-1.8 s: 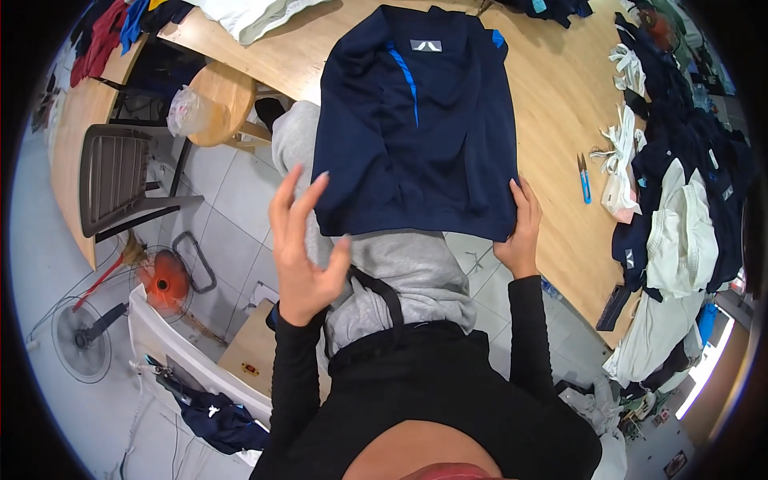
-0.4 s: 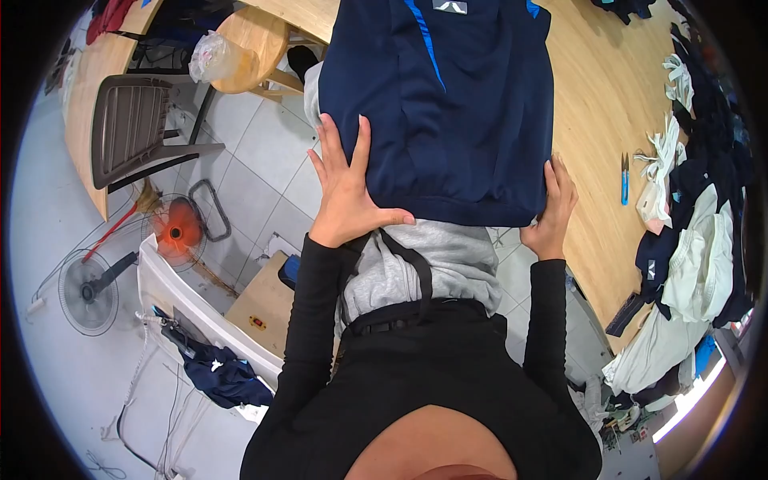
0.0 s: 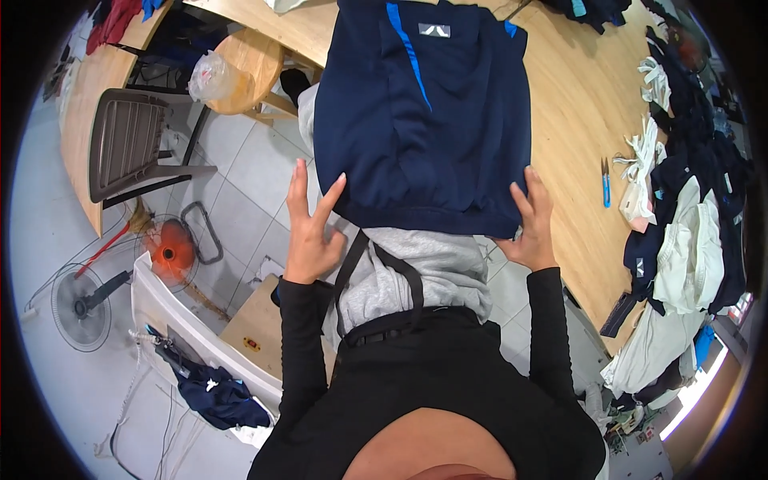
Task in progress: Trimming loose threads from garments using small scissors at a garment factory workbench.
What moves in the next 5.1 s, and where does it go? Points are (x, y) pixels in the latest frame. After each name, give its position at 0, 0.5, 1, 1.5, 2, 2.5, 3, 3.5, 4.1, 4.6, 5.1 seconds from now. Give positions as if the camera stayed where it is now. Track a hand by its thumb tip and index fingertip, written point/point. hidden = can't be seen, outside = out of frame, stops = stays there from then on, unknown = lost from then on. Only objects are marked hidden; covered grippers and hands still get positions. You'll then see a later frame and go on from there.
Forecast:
navy shorts with blue stripes: (424, 120) (489, 156) (465, 149) (481, 150) (474, 143) (472, 143) (477, 143) (480, 144) (485, 131) (485, 138) (483, 129)
blue-handled thread snips: (606, 182) (606, 182) (606, 182) (606, 182) (606, 182) (606, 182) (606, 182) (606, 182) (606, 182) (602, 185) (520, 162)
left hand: (344, 226)/(342, 173) (249, 58)/(257, 48) (405, 179)/(416, 145) (475, 184)/(484, 137) (475, 183)/(476, 123) unknown
right hand: (510, 220)/(517, 181) (677, 168)/(656, 168) (536, 168)/(544, 157) (550, 159)/(561, 140) (505, 135)/(522, 106) (519, 123)/(519, 124) (523, 119)/(518, 122) (510, 158)/(507, 160) (496, 172)/(499, 172) (599, 186)/(603, 181) (514, 162)/(521, 157)

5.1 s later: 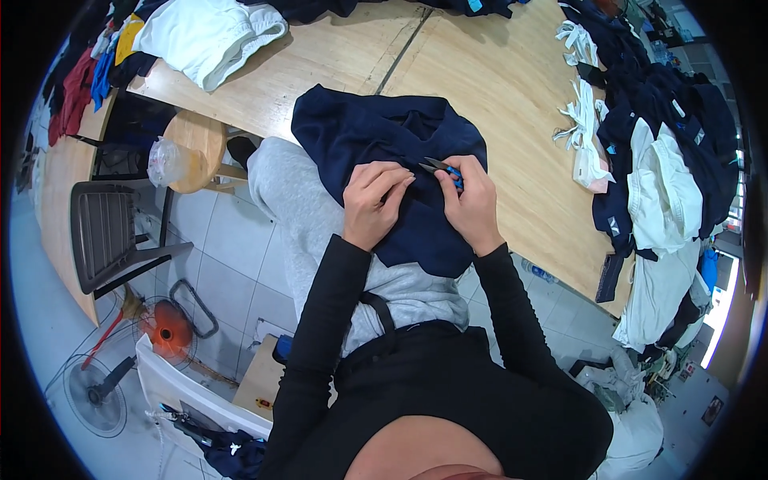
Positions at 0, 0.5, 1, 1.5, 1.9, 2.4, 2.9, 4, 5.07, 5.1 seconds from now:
navy shorts with blue stripes: (398, 154) (396, 156) (399, 165) (398, 142) (407, 142) (406, 143) (403, 174) (387, 165) (395, 157) (395, 156)
blue-handled thread snips: (445, 172) (460, 156) (488, 192) (537, 111) (534, 174) stops
left hand: (407, 178)/(407, 175) (404, 184)/(407, 183) (348, 211)/(331, 165) (296, 147)/(287, 134) (404, 229)/(398, 205) (352, 208)/(351, 196) (270, 214)/(285, 226) (307, 223)/(281, 189) (307, 215)/(302, 208) (329, 211)/(326, 203)
right hand: (443, 172)/(449, 166) (452, 153)/(465, 151) (473, 179)/(481, 185) (521, 106)/(523, 98) (528, 185)/(542, 173) (456, 188)/(459, 177) (503, 202)/(500, 210) (451, 184)/(428, 187) (444, 184)/(419, 187) (444, 184)/(419, 187)

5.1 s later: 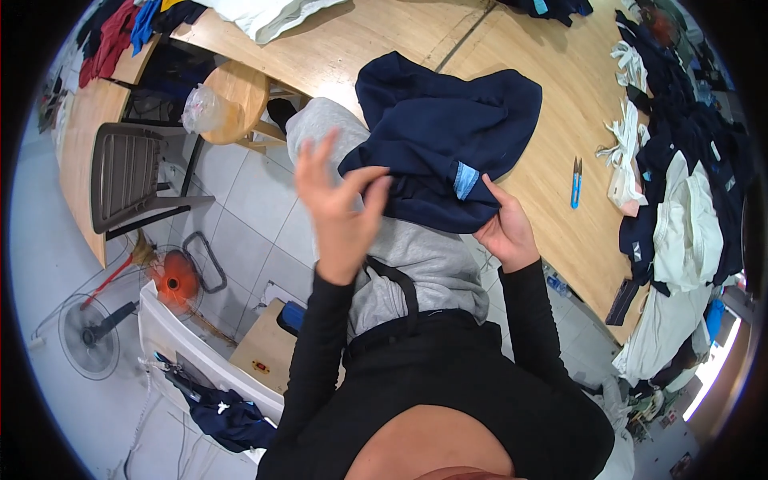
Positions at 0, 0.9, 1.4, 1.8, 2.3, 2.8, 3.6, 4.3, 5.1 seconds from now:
navy shorts with blue stripes: (443, 138) (442, 139) (440, 137) (441, 137) (442, 137) (442, 134) (438, 142) (446, 142) (465, 142)
blue-handled thread snips: (576, 184) (576, 184) (576, 184) (580, 175) (436, 217) (419, 209) (579, 188) (576, 188) (574, 184)
left hand: (373, 179)/(372, 170) (371, 198)/(368, 180) (398, 188)/(397, 182) (389, 205)/(387, 200) (384, 213)/(382, 209) (386, 218)/(385, 212) (336, 197)/(301, 169) (413, 206)/(420, 190) (484, 215)/(486, 227)
right hand: (489, 175)/(463, 173) (484, 174)/(461, 172) (525, 171)/(518, 169) (579, 184)/(583, 180) (429, 225)/(445, 204) (417, 217)/(434, 205) (572, 185)/(581, 184) (473, 221)/(470, 213) (536, 179)/(542, 148)

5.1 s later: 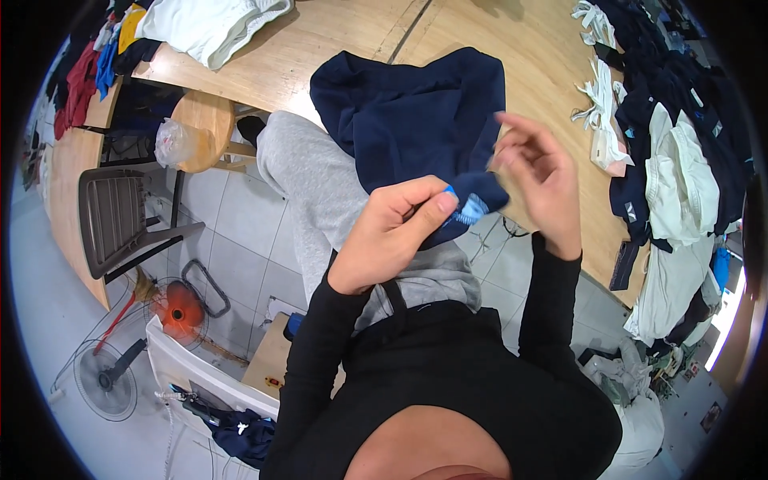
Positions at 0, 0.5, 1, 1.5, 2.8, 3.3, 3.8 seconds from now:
navy shorts with blue stripes: (415, 130) (407, 124) (415, 117) (412, 116) (404, 121) (404, 124) (449, 137)
blue-handled thread snips: (553, 154) (553, 153) (496, 204) (471, 207) (510, 150) (541, 150) (612, 148)
left hand: (451, 202)/(458, 214) (428, 201)/(440, 192) (430, 213)/(431, 203) (427, 218)/(431, 203) (292, 196)/(305, 176) (280, 204)/(289, 186) (433, 295)/(448, 284)
right hand: (508, 155)/(510, 121) (559, 151)/(558, 151) (470, 216)/(483, 181) (445, 223)/(471, 199) (492, 146)/(490, 148) (530, 144)/(526, 146) (590, 134)/(585, 118)

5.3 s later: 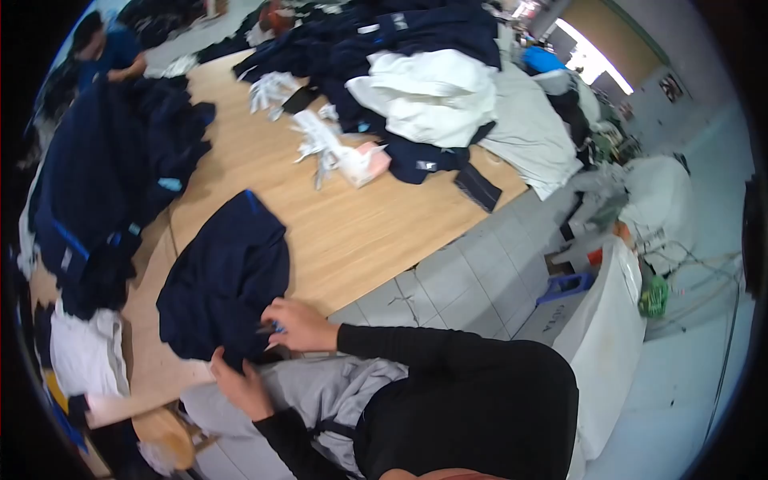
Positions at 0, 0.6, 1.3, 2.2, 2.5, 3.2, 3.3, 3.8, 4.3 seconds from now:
navy shorts with blue stripes: (226, 282) (229, 278) (234, 295) (237, 321) (240, 317) (239, 322) (241, 322) (236, 346) (227, 337)
blue-handled thread snips: (275, 326) (269, 299) (279, 272) (281, 259) (279, 275) (288, 269) (295, 265) (300, 266) (310, 273)
left hand: (245, 364)/(223, 348) (250, 357)/(242, 349) (210, 393)/(206, 385) (207, 429)/(212, 405) (207, 435)/(205, 415) (225, 434)/(223, 416) (228, 430)/(226, 415) (224, 432)/(227, 423) (223, 441)/(206, 410)
right hand: (276, 337)/(269, 320) (260, 313)/(256, 309) (263, 289)/(268, 293) (267, 265)/(264, 273) (262, 290)/(271, 296) (277, 278)/(277, 285) (287, 273)/(283, 280) (288, 273)/(291, 283) (291, 263)/(291, 268)

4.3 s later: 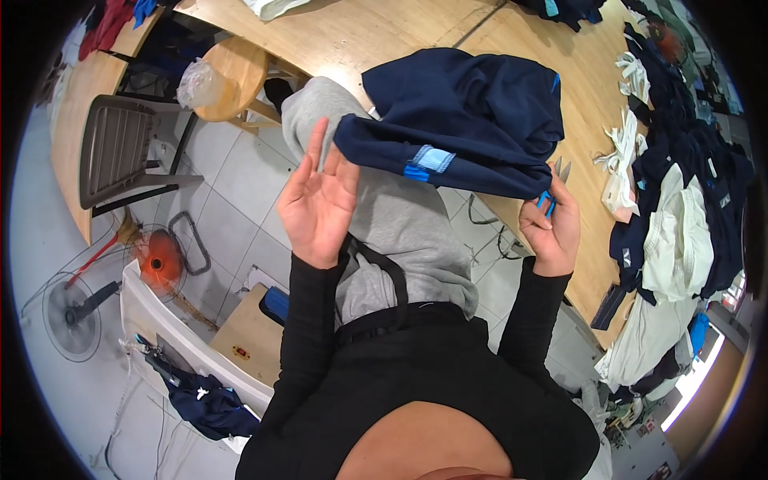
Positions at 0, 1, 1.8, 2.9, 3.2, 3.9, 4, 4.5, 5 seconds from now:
navy shorts with blue stripes: (456, 120) (470, 122) (468, 124) (471, 126) (474, 134) (465, 135) (461, 134) (466, 131) (465, 126)
blue-handled thread snips: (553, 192) (560, 177) (516, 219) (520, 218) (542, 236) (588, 221) (587, 202) (572, 188) (589, 193)
left hand: (301, 161)/(325, 121) (502, 187)/(499, 186) (470, 177)/(480, 188) (485, 211)/(488, 198) (414, 193)/(432, 184) (337, 152)/(319, 136) (347, 155)/(332, 117) (345, 180)/(367, 146) (335, 146)/(358, 156)
right hand: (553, 167)/(552, 170) (535, 167)/(526, 174) (489, 215)/(513, 202) (488, 215)/(495, 180) (531, 212)/(537, 218) (564, 199)/(579, 213) (559, 192)/(577, 197) (561, 190)/(564, 173) (581, 176)/(572, 174)

